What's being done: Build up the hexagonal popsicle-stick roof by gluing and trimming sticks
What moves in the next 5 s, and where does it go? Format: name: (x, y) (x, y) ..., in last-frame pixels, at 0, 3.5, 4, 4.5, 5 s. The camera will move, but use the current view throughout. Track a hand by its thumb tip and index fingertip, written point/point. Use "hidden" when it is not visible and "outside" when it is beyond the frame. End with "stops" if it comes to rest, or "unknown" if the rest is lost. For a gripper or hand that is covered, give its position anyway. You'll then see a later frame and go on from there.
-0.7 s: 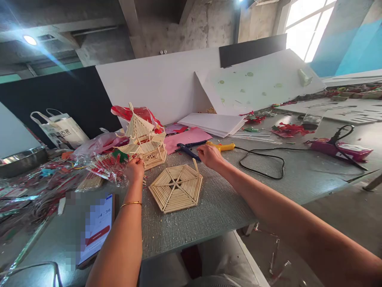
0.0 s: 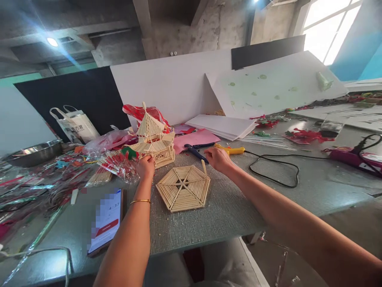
right hand: (207, 155)/(204, 155) (159, 156)/(159, 158) (163, 156)/(162, 159) (178, 139)/(179, 141) (217, 160)/(213, 163)

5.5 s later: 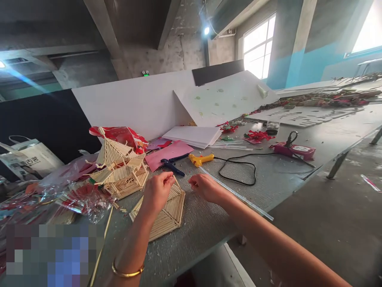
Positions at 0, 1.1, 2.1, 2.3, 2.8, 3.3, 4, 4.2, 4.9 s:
thin wooden stick: (103, 241) (110, 245) (151, 169) (157, 171) (160, 172) (164, 171) stops
left hand: (173, 178)/(173, 174) (110, 232)/(112, 235) (158, 174)/(157, 175) (163, 175)/(162, 176) (166, 176)/(166, 176) (168, 176)/(168, 175) (170, 176)/(169, 177) (169, 173)/(169, 176) (167, 162)/(170, 172)
right hand: (194, 186)/(190, 188) (188, 165)/(188, 166) (185, 167)/(180, 168) (177, 176)/(173, 174) (171, 179)/(169, 177) (171, 179)/(170, 178) (196, 157)/(200, 159) (198, 159)/(200, 160) (203, 166)/(202, 164)

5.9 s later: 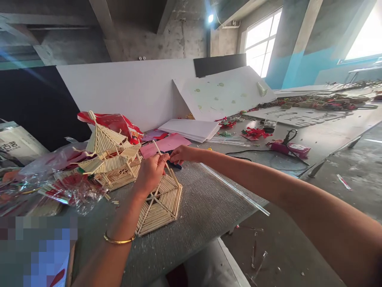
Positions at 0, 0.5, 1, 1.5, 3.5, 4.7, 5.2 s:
thin wooden stick: (165, 163) (166, 164) (165, 163) (166, 164) (153, 158) (123, 172) (125, 175)
left hand: (168, 154)/(168, 164) (169, 155)/(168, 165) (168, 155)/(167, 163) (171, 173)/(168, 172) (157, 166)/(156, 165) (126, 181)/(126, 179) (127, 182)/(128, 180)
right hand: (172, 161)/(170, 164) (173, 167)/(169, 171) (164, 168)/(170, 171) (166, 168)/(166, 169) (146, 159)/(152, 164) unknown

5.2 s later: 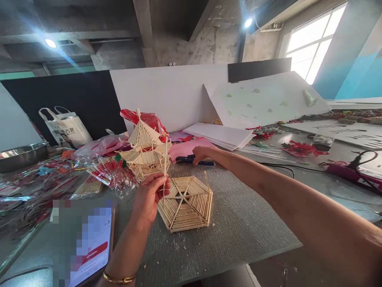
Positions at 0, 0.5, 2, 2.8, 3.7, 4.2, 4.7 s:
blue-handled cutters: hidden (189, 148) (185, 202) (184, 203) (184, 206) (184, 207) (177, 205)
thin wooden stick: (165, 171) (163, 173) (157, 179) (157, 182) (158, 184) (158, 186) (150, 190)
left hand: (167, 178)/(166, 176) (165, 177)/(164, 176) (154, 192)/(156, 186) (151, 193)/(149, 184) (151, 195)/(150, 185) (151, 196)/(153, 185) (145, 206)/(148, 212)

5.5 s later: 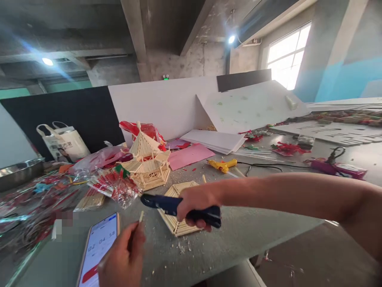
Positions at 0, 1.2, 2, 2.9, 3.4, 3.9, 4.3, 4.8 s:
blue-handled cutters: (173, 206) (237, 161) (194, 159) (198, 160) (198, 160) (197, 154) (197, 148) (188, 164)
thin wooden stick: (140, 220) (175, 199) (199, 181) (202, 183) (203, 183) (191, 181) (175, 176) (175, 173)
left hand: (140, 225)/(140, 228) (179, 195)/(177, 193) (204, 182)/(203, 183) (207, 185)/(206, 186) (207, 185)/(207, 186) (194, 179)/(192, 178) (178, 171)/(176, 175) (176, 180)/(179, 170)
right hand: (182, 224)/(189, 222) (249, 174)/(246, 170) (195, 170)/(196, 172) stops

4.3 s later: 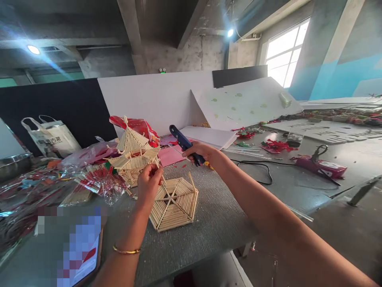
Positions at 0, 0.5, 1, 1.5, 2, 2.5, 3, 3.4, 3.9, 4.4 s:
blue-handled cutters: (185, 144) (170, 161) (166, 169) (162, 171) (162, 173) stops
thin wooden stick: (160, 172) (158, 169) (144, 178) (147, 182) stops
left hand: (163, 168)/(162, 171) (158, 176)/(162, 166) (144, 174)/(144, 177) (149, 178)/(147, 180) (152, 177)/(150, 184) (152, 178)/(152, 183) (152, 179)/(149, 186) stops
right hand: (184, 156)/(185, 154) (167, 178)/(170, 172) (158, 188)/(162, 181) (156, 194)/(160, 183) (155, 196)/(159, 186) (154, 197)/(157, 187) (155, 198)/(156, 188) (153, 199)/(157, 188) stops

